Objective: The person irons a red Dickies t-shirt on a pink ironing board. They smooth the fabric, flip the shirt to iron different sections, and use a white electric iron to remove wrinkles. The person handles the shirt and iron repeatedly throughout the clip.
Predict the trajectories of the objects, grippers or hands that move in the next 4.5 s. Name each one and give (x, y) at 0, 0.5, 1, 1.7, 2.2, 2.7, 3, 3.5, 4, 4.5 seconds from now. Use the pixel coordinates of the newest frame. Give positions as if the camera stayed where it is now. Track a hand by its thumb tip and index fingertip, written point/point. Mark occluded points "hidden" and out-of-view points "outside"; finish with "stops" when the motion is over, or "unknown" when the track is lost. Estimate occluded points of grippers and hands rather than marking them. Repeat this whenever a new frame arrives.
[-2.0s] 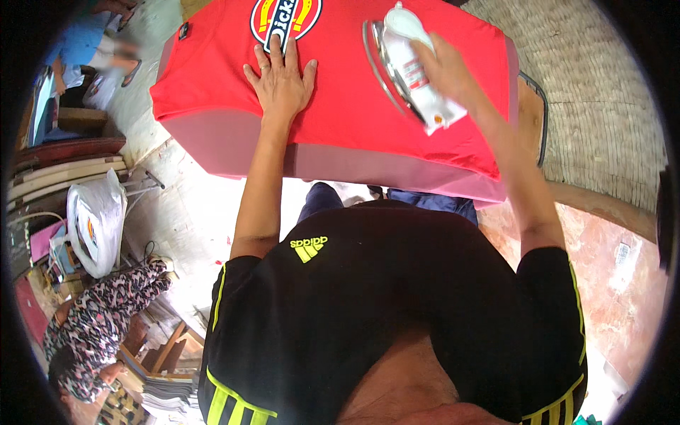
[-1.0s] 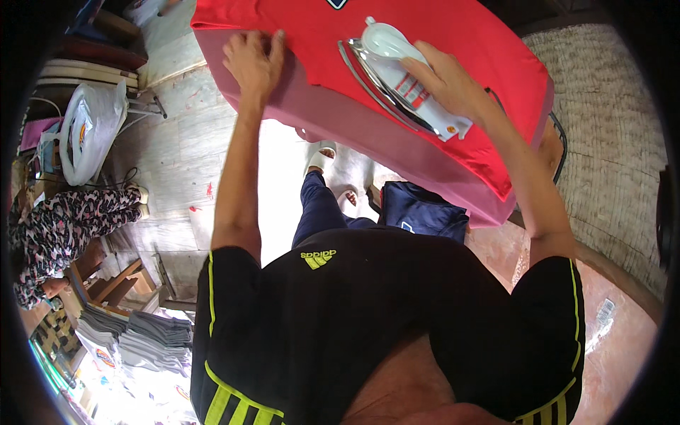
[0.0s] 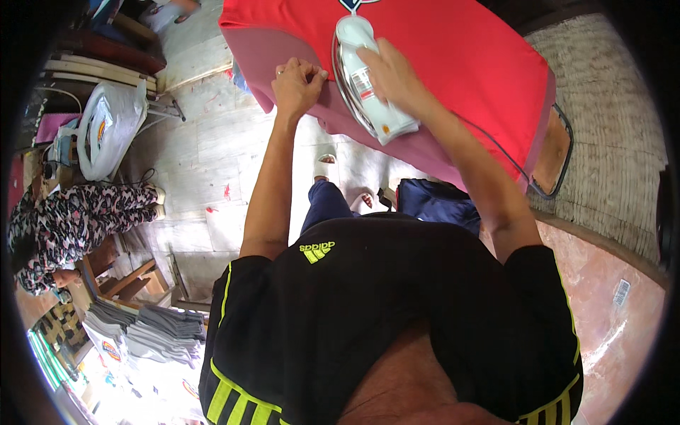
white electric iron: (369, 83) (375, 84) (432, 44) (480, 93) (491, 136) (520, 112) (510, 129) (519, 142) (535, 94) (520, 181)
left hand: (325, 72)/(316, 72) (328, 75)/(317, 75) (391, 56)/(388, 32) (414, 92)/(412, 49) (436, 124)/(442, 75) (462, 151)/(473, 110) (461, 145)/(467, 113) (458, 144)/(467, 114) (478, 129)/(486, 93) (476, 126)/(480, 89)
right hand: (359, 50)/(371, 62) (373, 61)/(384, 70) (432, 7)/(429, 17) (494, 70)/(493, 73) (506, 127)/(502, 134) (544, 82)/(533, 88) (517, 115)/(523, 106) (536, 129)/(526, 137) (549, 69)/(544, 76) (532, 179)/(524, 176)

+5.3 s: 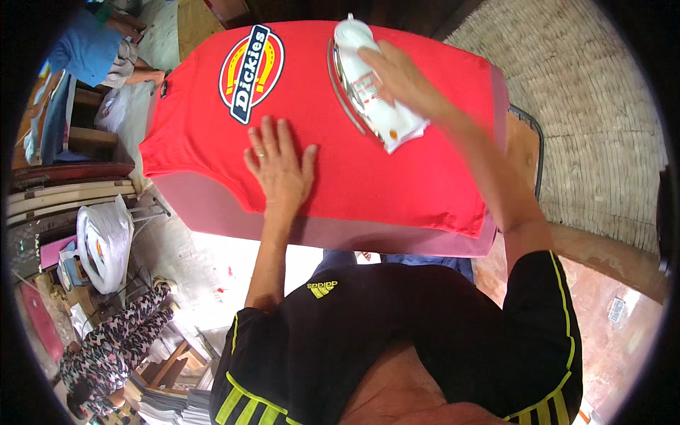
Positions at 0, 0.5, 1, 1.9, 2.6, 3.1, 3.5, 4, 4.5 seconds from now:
white electric iron: (372, 85) (333, 68) (311, 185) (301, 205) (312, 209) (373, 113) (428, 215) (452, 85) (511, 122)
left hand: (312, 147)/(281, 122) (291, 150)/(256, 127) (234, 170)/(217, 155) (234, 160)/(231, 150) (133, 215)/(127, 220) (339, 164)/(311, 128) (361, 173)/(346, 134) (404, 206)/(404, 160) (447, 257)/(469, 225)
right hand: (361, 52)/(370, 68) (306, 18)/(316, 32) (288, 173)/(304, 166) (288, 198)/(300, 197) (305, 200)/(313, 203) (359, 72)/(360, 81) (442, 207)/(442, 210) (472, 52)/(467, 65) (517, 85)/(511, 92)

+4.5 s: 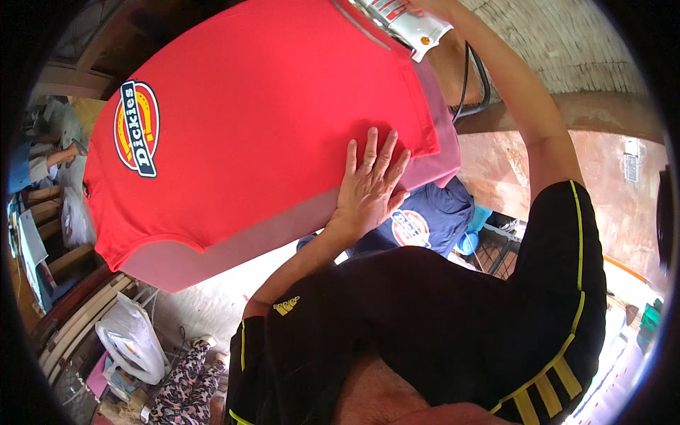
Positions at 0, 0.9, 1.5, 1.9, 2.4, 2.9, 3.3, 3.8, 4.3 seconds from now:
white electric iron: (398, 17) (377, 97) (309, 50) (419, 164) (473, 89) (458, 61) (471, 59) stops
red Dickies sleeveless shirt: (244, 122) (244, 122) (244, 122) (244, 122) (244, 122) (244, 122) (246, 116) (245, 129) (237, 140)
left hand: (403, 195)/(406, 149) (326, 156)/(286, 125) (325, 153)/(285, 123) (325, 155)/(291, 121) unknown
right hand: outside (372, 78)/(378, 83) (264, 8)/(274, 21) (430, 157)/(433, 146) (494, 54)/(487, 71) (470, 33)/(468, 35) (454, 99)/(457, 89) (378, 76)/(364, 62) (413, 130)/(400, 116)

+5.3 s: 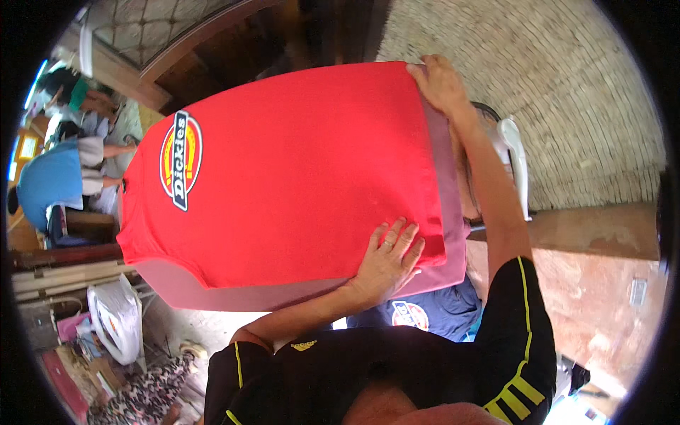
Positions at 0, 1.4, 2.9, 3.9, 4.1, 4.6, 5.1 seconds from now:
red Dickies sleeveless shirt: (287, 175) (259, 204) (255, 180) (255, 200) (264, 191) stops
left hand: (417, 273)/(421, 239) (258, 221)/(253, 214) (152, 131)/(152, 131) (144, 229)/(137, 228) (145, 231)/(127, 223) (224, 249)/(208, 220) (244, 267)/(236, 237)
right hand: (411, 69)/(426, 62) (337, 98)/(328, 81) (168, 193)/(163, 167) (178, 227)/(164, 208) (213, 243)/(202, 219) (317, 274)/(311, 242) (511, 132)/(524, 129)

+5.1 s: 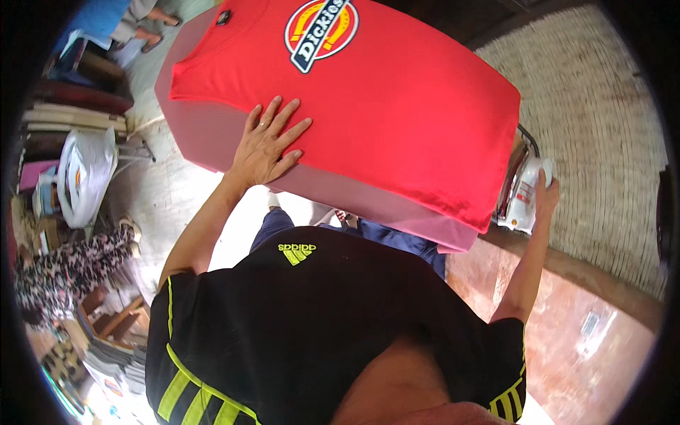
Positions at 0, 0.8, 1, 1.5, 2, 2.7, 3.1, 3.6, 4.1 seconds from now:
white electric iron: (525, 193) (369, 159) (310, 151) (222, 86) (190, 84) (276, 114) (279, 148) (219, 122) (277, 87)
left hand: (300, 150)/(308, 119) (203, 74)/(182, 69) (197, 75)/(184, 81) (192, 78)/(189, 82) (183, 107)/(178, 105) (201, 73)/(189, 79) (202, 95)/(197, 98) (205, 90)/(210, 80) (217, 90)/(210, 82)
right hand: (539, 169)/(547, 173) (374, 133)/(390, 131) (300, 129)/(330, 127) (212, 78)/(240, 66) (177, 83)/(199, 65) (255, 98)/(281, 85) (263, 136)/(294, 127) (205, 129)/(232, 109) (287, 61)/(302, 71)

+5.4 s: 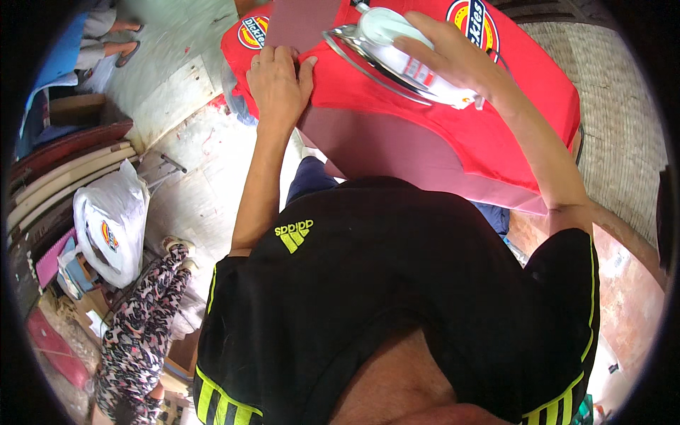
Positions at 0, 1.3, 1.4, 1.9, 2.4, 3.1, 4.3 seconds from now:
white electric iron: (402, 62) (458, 134) (436, 117) (428, 123) (388, 118) (344, 97) (401, 95)
left hand: (313, 58)/(294, 56) (296, 75)/(286, 86) (298, 73)/(287, 83) (300, 68)/(288, 75) (290, 71)/(278, 73) (249, 62)/(249, 58) (297, 67)/(286, 59)
right hand: (397, 41)/(405, 37) (465, 134)/(467, 120) (440, 113)/(443, 99) (432, 117)/(437, 108) (387, 112)/(400, 101) (328, 84)/(350, 76) (415, 77)/(422, 90)

